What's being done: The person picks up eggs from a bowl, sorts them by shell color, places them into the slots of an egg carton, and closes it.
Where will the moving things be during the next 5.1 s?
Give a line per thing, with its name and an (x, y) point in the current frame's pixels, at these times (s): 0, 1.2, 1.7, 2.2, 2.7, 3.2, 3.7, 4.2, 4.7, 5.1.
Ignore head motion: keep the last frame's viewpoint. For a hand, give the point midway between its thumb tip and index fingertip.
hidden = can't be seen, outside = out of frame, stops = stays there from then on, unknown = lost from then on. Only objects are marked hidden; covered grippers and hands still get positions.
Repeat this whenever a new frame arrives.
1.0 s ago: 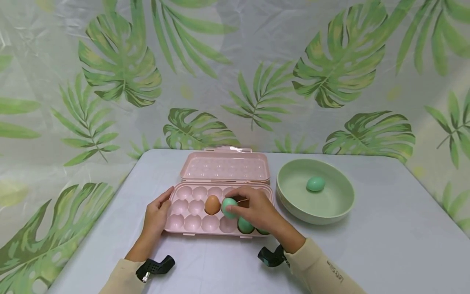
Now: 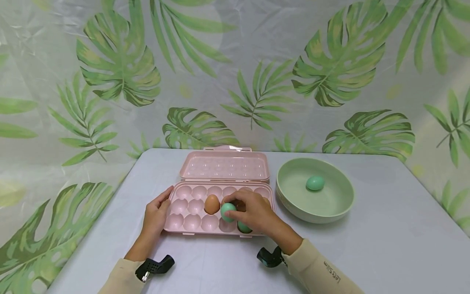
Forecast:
green egg: (228, 212) (227, 221) stops
right hand: (228, 208) (228, 215) (229, 214) (231, 211) (236, 203) (244, 192) (256, 185) (270, 176) (278, 173) (287, 171)

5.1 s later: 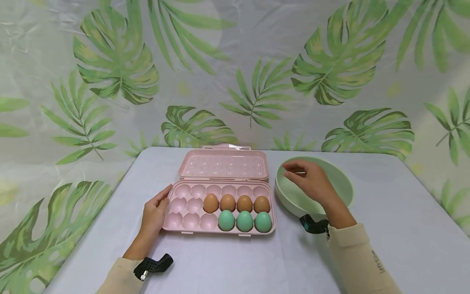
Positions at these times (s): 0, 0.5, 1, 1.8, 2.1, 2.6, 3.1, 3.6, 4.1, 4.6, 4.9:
green egg: (314, 181) (314, 181) (314, 181) (314, 182) (314, 183) (313, 184) (313, 186) (314, 189) (314, 191) (311, 194) (311, 195)
right hand: (286, 170) (302, 167) (306, 174) (311, 179) (310, 181) (310, 182) (310, 184) (309, 187) (309, 189) stops

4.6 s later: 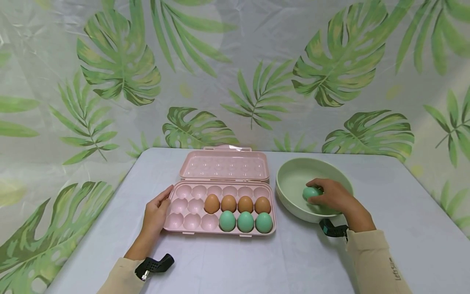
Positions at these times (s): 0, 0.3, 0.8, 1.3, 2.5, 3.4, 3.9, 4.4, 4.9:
green egg: (311, 194) (311, 195) (311, 195) (311, 192) (307, 180) (292, 176) (281, 178) (268, 178) (251, 179)
right hand: (308, 192) (308, 193) (309, 194) (309, 190) (304, 178) (290, 176) (280, 176) (266, 177) (249, 178)

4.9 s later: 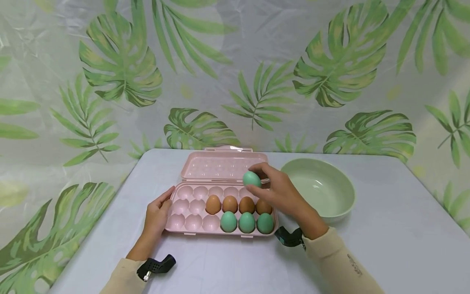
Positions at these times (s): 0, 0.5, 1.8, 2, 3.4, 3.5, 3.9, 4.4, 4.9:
green egg: (252, 180) (240, 183) (218, 195) (218, 196) (211, 210) (211, 211) (211, 215) stops
right hand: (250, 179) (237, 182) (217, 193) (217, 195) (213, 210) (213, 211) (212, 215) stops

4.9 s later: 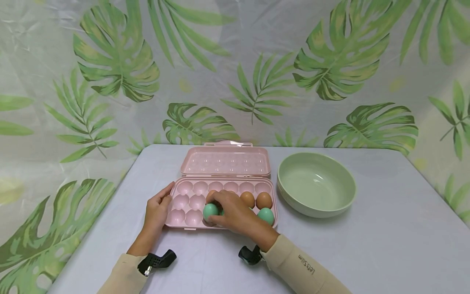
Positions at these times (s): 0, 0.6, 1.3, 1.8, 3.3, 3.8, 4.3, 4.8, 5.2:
left hand: (176, 188) (177, 188) (177, 188) (177, 188) (170, 146) (170, 140) (180, 149) (183, 153) (184, 153)
right hand: (212, 212) (212, 212) (213, 210) (215, 201) (265, 134) (271, 135) (268, 145) (266, 149) (265, 149)

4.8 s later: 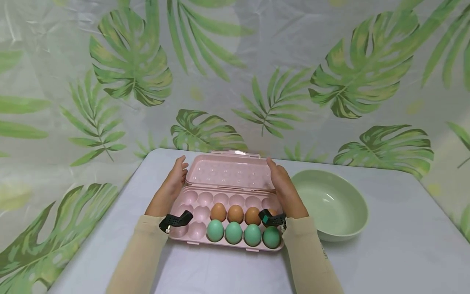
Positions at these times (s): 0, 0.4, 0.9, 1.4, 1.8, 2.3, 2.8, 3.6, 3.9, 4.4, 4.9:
pink egg carton lid: (232, 171) (232, 171) (232, 169) (232, 166) (232, 165) (232, 162) (233, 159) (232, 160) (232, 161) (232, 164) (232, 166)
left hand: (190, 160) (191, 160) (190, 159) (189, 156) (188, 155) (187, 153) (185, 148) (183, 144) (183, 140) (183, 140) (179, 144)
right hand: (276, 162) (275, 162) (274, 159) (275, 156) (277, 153) (279, 151) (287, 148) (289, 145) (288, 143) (288, 143) (288, 149)

